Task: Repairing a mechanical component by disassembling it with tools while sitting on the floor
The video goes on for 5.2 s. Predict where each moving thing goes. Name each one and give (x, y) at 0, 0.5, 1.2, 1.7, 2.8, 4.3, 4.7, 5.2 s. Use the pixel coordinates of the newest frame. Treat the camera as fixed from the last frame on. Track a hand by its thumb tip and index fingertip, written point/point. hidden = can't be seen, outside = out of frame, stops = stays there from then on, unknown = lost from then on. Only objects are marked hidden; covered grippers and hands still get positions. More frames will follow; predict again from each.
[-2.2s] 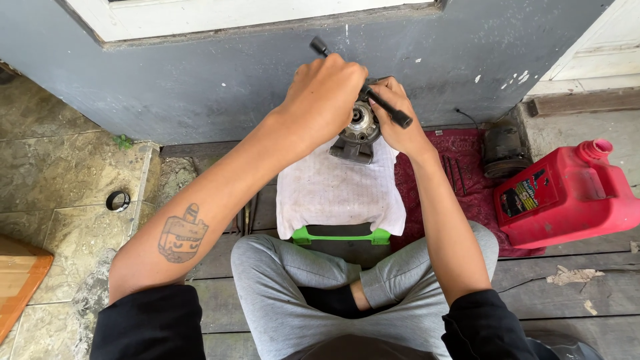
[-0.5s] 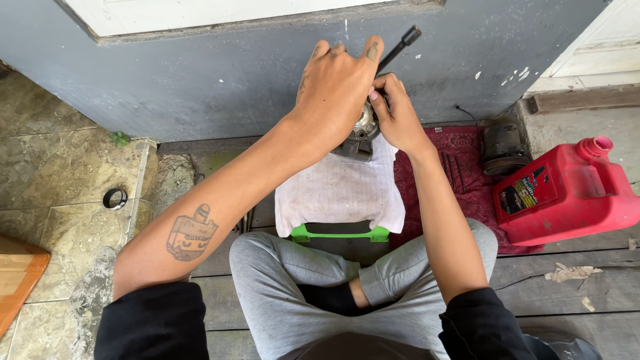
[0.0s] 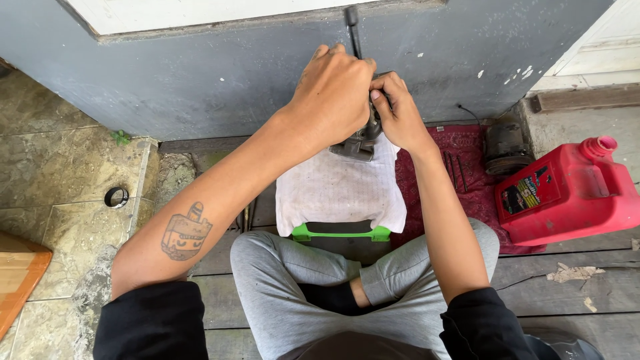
left hand: (353, 88)/(358, 89) (348, 89)/(345, 89) (350, 97)/(358, 94) (347, 87)/(359, 56) (358, 85)/(365, 56) (337, 92)/(339, 95) (355, 94)/(362, 84) (345, 93)/(346, 99)

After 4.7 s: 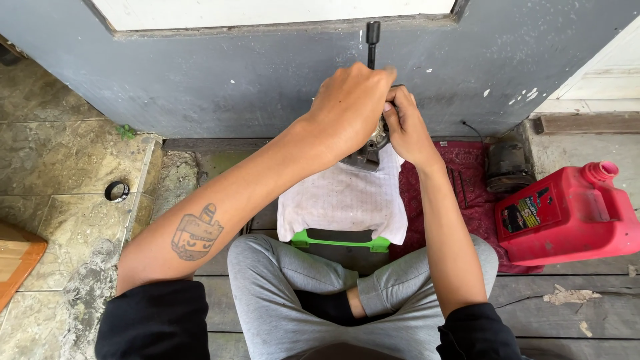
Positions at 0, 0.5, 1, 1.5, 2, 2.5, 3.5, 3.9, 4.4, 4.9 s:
black T-handle socket wrench: (372, 88) (381, 93) (374, 97) (381, 91) (380, 95) (382, 101) (377, 104) (376, 89) (370, 97) (379, 95)
left hand: (369, 101)/(377, 92) (360, 99)/(360, 105) (367, 100)/(364, 105) (375, 96)/(370, 87) (382, 93)/(380, 91) (376, 104)/(367, 44) (365, 99)/(368, 107) (375, 96)/(376, 61) (358, 109)/(363, 104) (370, 102)/(380, 76)

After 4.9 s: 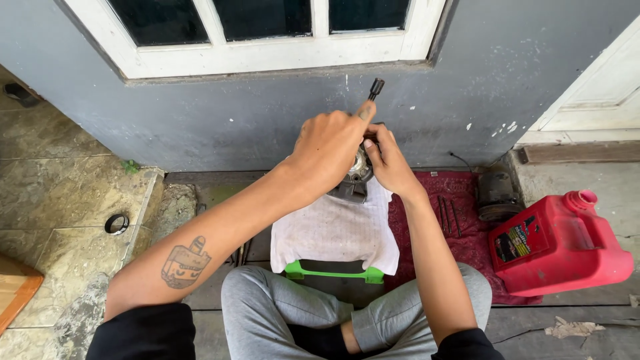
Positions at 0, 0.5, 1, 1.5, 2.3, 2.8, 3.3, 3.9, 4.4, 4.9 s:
black T-handle socket wrench: (360, 130) (356, 136) (359, 137) (374, 133) (356, 137) (365, 135) (363, 137) (361, 132) (364, 131) (352, 124)
left hand: (352, 136)/(360, 114) (345, 144)/(341, 142) (348, 146)/(358, 141) (361, 137)/(371, 131) (352, 134)/(362, 109) (366, 142)/(350, 138) (348, 140)/(351, 135) (370, 136)/(359, 124) (367, 124)/(366, 130) (358, 115)/(357, 124)
right hand: (366, 142)/(356, 135) (369, 144)/(357, 144) (370, 146)/(365, 142) (378, 147)/(366, 132) (373, 144)/(366, 138) (372, 143)/(365, 149) (374, 140)/(365, 142) (373, 140)/(361, 139) (365, 148)/(361, 144) (364, 146)/(364, 133)

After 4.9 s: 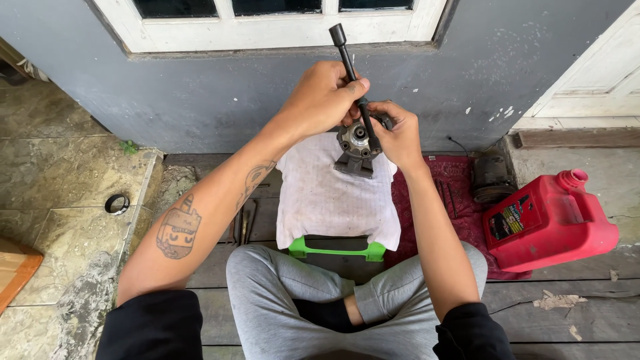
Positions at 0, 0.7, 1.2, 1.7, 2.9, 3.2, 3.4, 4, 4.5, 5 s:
black T-handle socket wrench: (357, 95) (319, 117) (311, 154) (313, 163) (323, 186) stops
long dark bolt: hidden (372, 117) (367, 110) (366, 110) (402, 123) (375, 171) (367, 187) (349, 164) (371, 165) (374, 171)
left hand: (363, 86)/(361, 96) (328, 116)/(333, 114) (316, 159)/(320, 152) (317, 164)/(315, 165) (335, 152)/(329, 130) (365, 167)/(368, 134) (357, 185)/(360, 161) (332, 163)/(334, 150) (338, 165)/(340, 170) (345, 154)/(345, 171)
right hand: (365, 122)/(365, 109) (366, 116)/(369, 103) (366, 107)/(366, 94) (366, 106)/(369, 94) (437, 121)/(442, 114) (370, 158)/(370, 144) (355, 180)/(356, 157) (372, 181)/(370, 170) (398, 168)/(402, 159) (384, 180)/(383, 170)

